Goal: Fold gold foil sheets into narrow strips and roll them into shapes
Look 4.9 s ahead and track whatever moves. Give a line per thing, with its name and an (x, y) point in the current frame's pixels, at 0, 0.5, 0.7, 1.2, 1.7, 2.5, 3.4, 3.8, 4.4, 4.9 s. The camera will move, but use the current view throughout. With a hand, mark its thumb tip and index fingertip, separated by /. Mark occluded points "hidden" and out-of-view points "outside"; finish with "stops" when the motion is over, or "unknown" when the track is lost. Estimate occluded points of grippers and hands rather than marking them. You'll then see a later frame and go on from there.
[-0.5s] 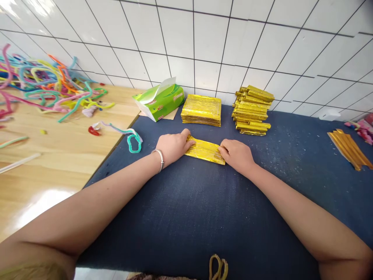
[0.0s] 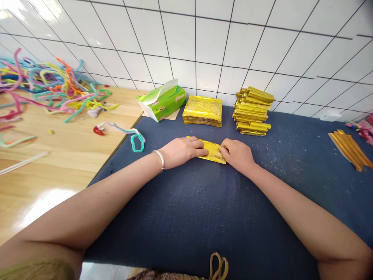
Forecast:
gold foil sheet: (209, 151) (206, 150) (205, 147) (205, 149) (204, 149) (217, 149) (197, 152) (203, 156) (207, 156) (203, 151)
left hand: (199, 155)/(208, 156) (207, 178)/(213, 158) (208, 179)/(212, 158) unknown
right hand: (222, 148)/(224, 149) (222, 149)/(220, 145) (205, 175)/(204, 152) (202, 186)/(205, 156) (205, 185)/(205, 157) (190, 159)/(196, 139) (193, 154)/(200, 137) (196, 160)/(204, 140) (201, 163)/(209, 142) (202, 164)/(206, 143)

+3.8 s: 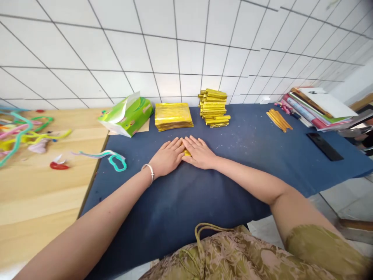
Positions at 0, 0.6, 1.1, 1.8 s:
left hand: (184, 155)/(187, 144) (185, 155)/(188, 144) (183, 154)/(183, 141) (174, 151)/(172, 139)
right hand: (183, 157)/(183, 140) (187, 158)/(188, 140) (188, 159)/(186, 142) (196, 146)/(191, 137)

